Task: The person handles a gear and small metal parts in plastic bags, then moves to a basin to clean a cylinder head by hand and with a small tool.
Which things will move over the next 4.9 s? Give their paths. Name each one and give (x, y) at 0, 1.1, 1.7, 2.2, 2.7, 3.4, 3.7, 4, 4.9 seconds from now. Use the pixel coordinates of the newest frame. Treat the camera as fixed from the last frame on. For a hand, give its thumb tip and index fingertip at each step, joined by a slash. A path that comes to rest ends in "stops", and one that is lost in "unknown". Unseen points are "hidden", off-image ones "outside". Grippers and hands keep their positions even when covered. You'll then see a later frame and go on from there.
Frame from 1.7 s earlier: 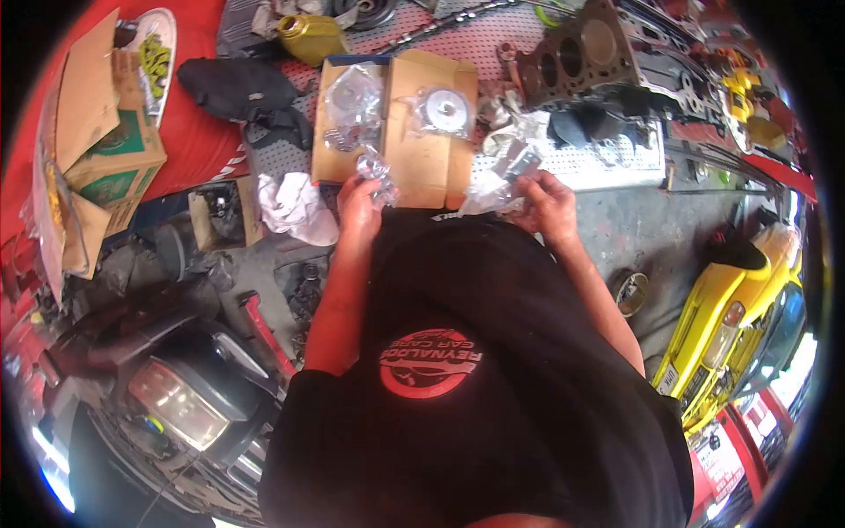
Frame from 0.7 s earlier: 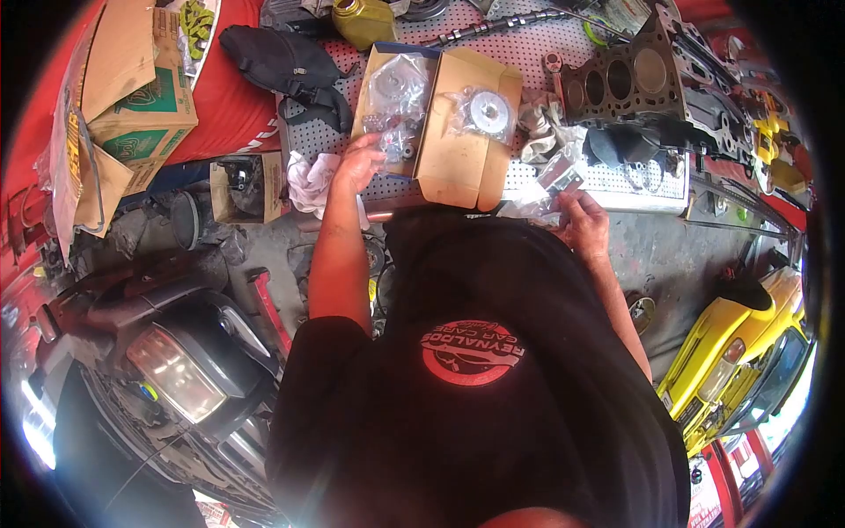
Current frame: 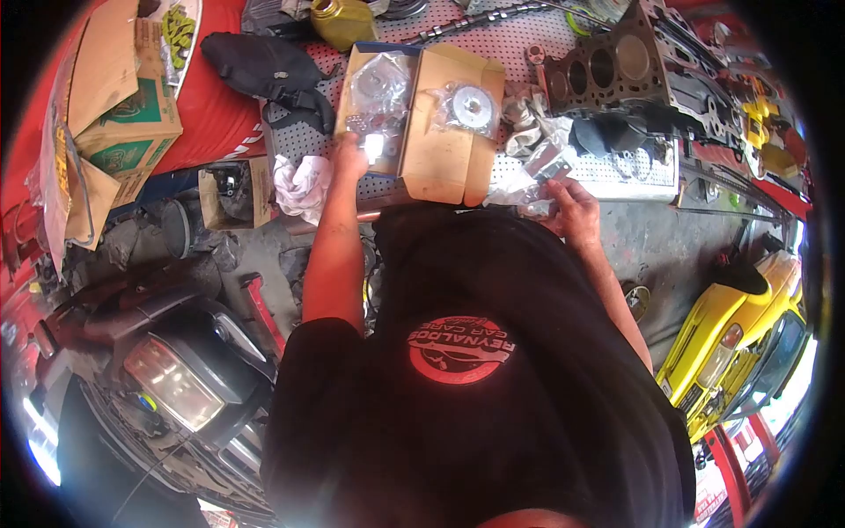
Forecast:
small metal part in clear plastic bag: (375, 143) (485, 160) (478, 157) (479, 166) (465, 206) (404, 224) (409, 201) (478, 170) (372, 121)
flat metal piece in clear plastic bag: (539, 168) (556, 164) (547, 158) (542, 154) (500, 197) (441, 145) (466, 210) (494, 204) (521, 221)
left hand: (358, 151)/(353, 136) (473, 168)/(488, 160) (450, 163)/(484, 157) (460, 168)/(487, 158) (455, 192)/(461, 199) (392, 219)/(402, 224) (401, 193)/(410, 203) (473, 175)/(462, 185) (400, 139)/(380, 116)
right hand: (550, 184)/(547, 191) (568, 166)/(560, 173) (560, 170)/(559, 177) (554, 175)/(563, 170) (510, 195)/(511, 187) (413, 105)/(417, 94) (429, 164)/(426, 179) (491, 164)/(478, 166) (536, 181)/(520, 189)

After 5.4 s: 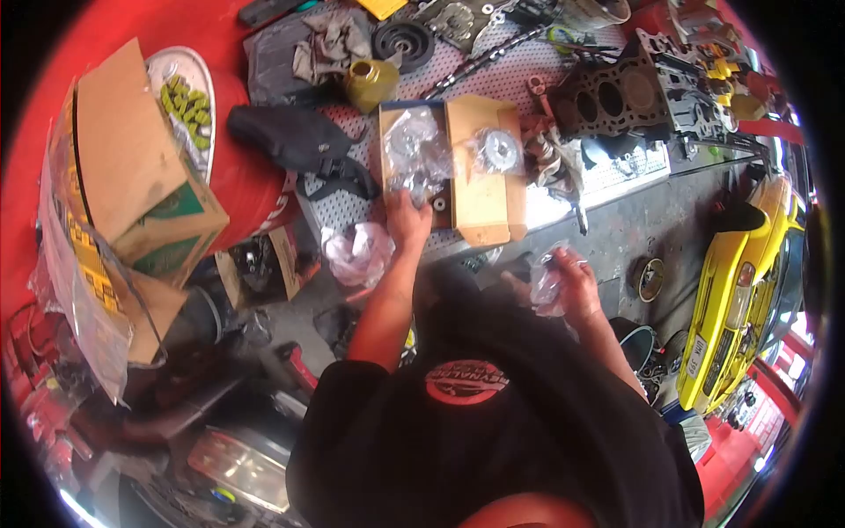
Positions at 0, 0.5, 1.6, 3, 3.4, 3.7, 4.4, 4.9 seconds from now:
small metal part in clear plastic bag: (411, 189) (406, 198) (417, 195) (404, 204) (400, 206) (466, 238) (436, 201) (482, 223)
flat metal piece in clear plastic bag: (548, 280) (574, 287) (562, 283) (564, 275) (581, 263) (619, 236) (609, 229) (649, 215)
left hand: (425, 204)/(406, 191) (386, 180)/(403, 178) (393, 178)/(410, 166) (391, 181)/(414, 176) (379, 187)/(401, 177) (451, 223)/(469, 211) (433, 174)/(449, 169) (484, 194)/(493, 200)
right hand: (562, 251)/(551, 255) (589, 258)/(578, 262) (574, 259)/(565, 263) (579, 252)/(564, 253) (589, 239)/(578, 242) (621, 216)/(611, 213) (608, 215)/(600, 197) (648, 205)/(641, 192)

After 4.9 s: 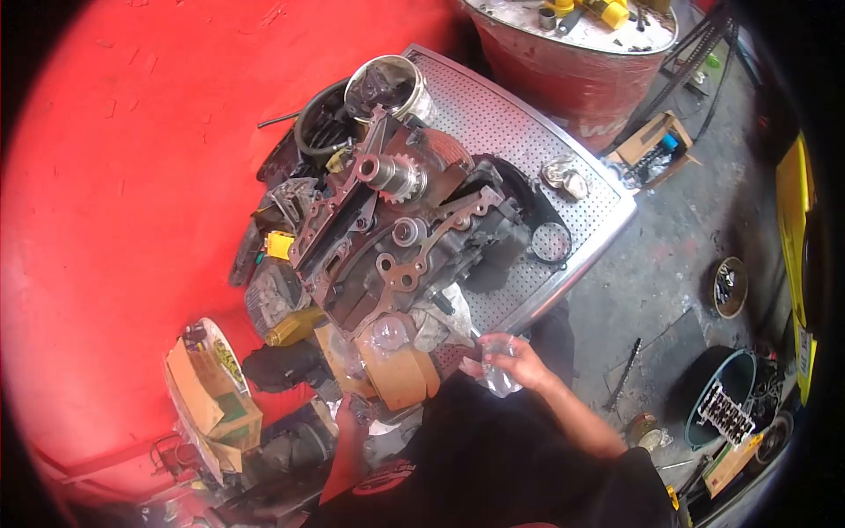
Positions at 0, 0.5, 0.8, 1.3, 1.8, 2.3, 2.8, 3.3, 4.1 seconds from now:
small metal part in clear plastic bag: (359, 408) (379, 388) (372, 388) (377, 392) (369, 403) (328, 414) (321, 401) stops
flat metal piece in clear plastic bag: (498, 364) (510, 345) (507, 346) (507, 352) (497, 361) (446, 396) (459, 415) (458, 423) (464, 418)
left hand: (345, 394)/(357, 394) (368, 374)/(380, 377) (365, 376)/(376, 377) (372, 373)/(383, 378) (371, 382)/(383, 379) (340, 395)/(343, 390) (343, 386)/(329, 384) (347, 344)/(331, 344) (331, 378)/(327, 374)
right hand: (487, 357)/(481, 341) (500, 336)/(494, 323) (496, 337)/(489, 324) (495, 343)/(491, 330) (487, 351)/(483, 338) (432, 386)/(433, 371) (444, 401)/(447, 385) (443, 410)/(447, 393) (449, 404)/(455, 389)

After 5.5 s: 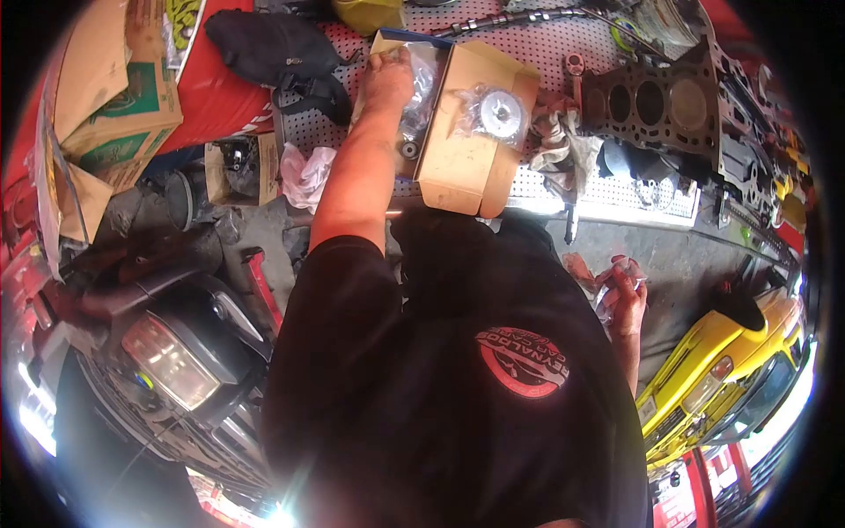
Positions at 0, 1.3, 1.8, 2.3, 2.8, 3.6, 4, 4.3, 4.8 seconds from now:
flat metal piece in clear plastic bag: (611, 290) (570, 219) (574, 222) (560, 226) (561, 244) (501, 175) (405, 120) (409, 81) (414, 75)
toothed sprocket in clear plastic bag: (416, 77) (540, 171) (543, 173) (508, 150) (396, 82) (409, 76) (409, 76) hidden hidden
small crumpled white rag: hidden hidden hidden hidden hidden (535, 238) (549, 249) (561, 258) (593, 259)
left hand: (400, 72)/(399, 47) (522, 163)/(517, 157) (515, 158)/(517, 157) (495, 167)/(496, 155) (384, 97)/(381, 93) (510, 192)/(501, 165) (426, 135)/(396, 119) (427, 87)/(396, 69) (515, 126)/(477, 121)
right hand: (618, 269)/(614, 260) (567, 181)/(559, 174) (575, 184)/(566, 175) (569, 196)/(562, 190) (581, 230)/(573, 213) (534, 214)/(525, 206) (538, 241)/(536, 243) (560, 251)/(555, 243) (592, 251)/(596, 244)

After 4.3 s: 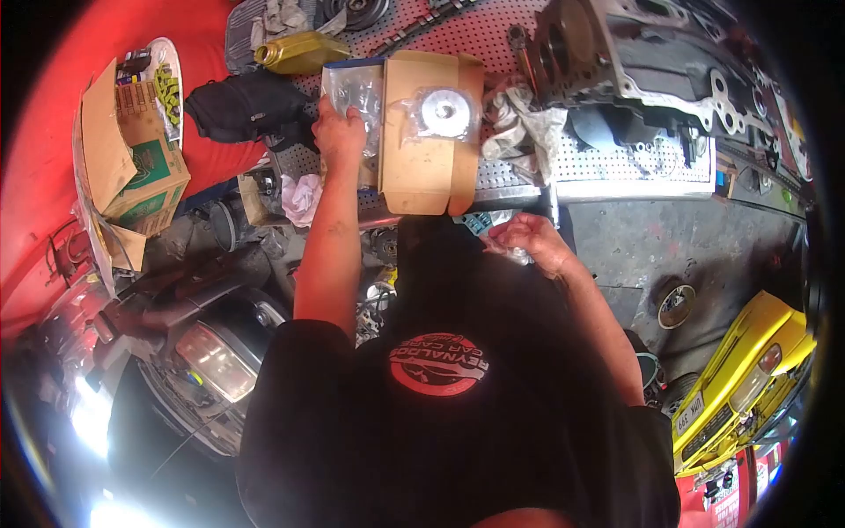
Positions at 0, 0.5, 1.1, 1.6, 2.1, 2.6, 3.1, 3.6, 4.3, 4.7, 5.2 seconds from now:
shiny round gear in clear plastic bag: (445, 112) (447, 112) (443, 126) (356, 152) (343, 107) (360, 104) (362, 101) (362, 101) hidden hidden hidden
small crumpled white rag: (508, 248) (568, 244) (538, 261) (536, 245) (551, 247) (564, 277) (581, 269) (565, 319) (540, 378) (569, 406) hidden
left hand: (357, 111)/(330, 103) (455, 120)/(421, 126) (427, 134)/(415, 137) (346, 165)/(335, 172) (324, 113)/(316, 120) (337, 122)/(326, 111) (426, 214)/(426, 204) (374, 147)/(380, 136) (623, 310)/(625, 305) (686, 347)/(686, 341) (703, 397)/(704, 394)
right hand: (504, 240)/(501, 233) (565, 235)/(570, 228) (536, 252)/(543, 246) (535, 239)/(537, 232) (542, 234)/(541, 236) (574, 268)/(573, 268) (587, 262)/(586, 263) (504, 340)/(506, 338) (551, 375)/(547, 372) (580, 406)/(574, 404) (572, 381)/(573, 377)

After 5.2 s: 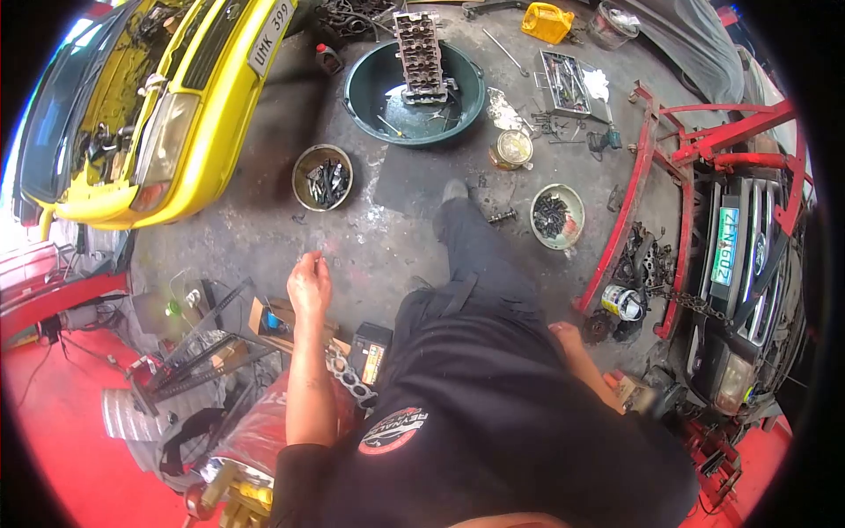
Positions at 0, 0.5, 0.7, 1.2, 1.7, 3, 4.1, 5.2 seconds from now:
small crumpled white rag: hidden hidden hidden hidden outside hidden hidden (454, 68)
left hand: (320, 261)/(316, 255) (353, 129)/(348, 131) outside outside outside (427, 96)/(422, 97) (427, 68)/(414, 69) (385, 92)/(380, 93)
right hand: (552, 328)/(548, 327) outside outside outside outside (424, 13)/(421, 9) (444, 42)/(446, 41) (445, 62)/(443, 64)

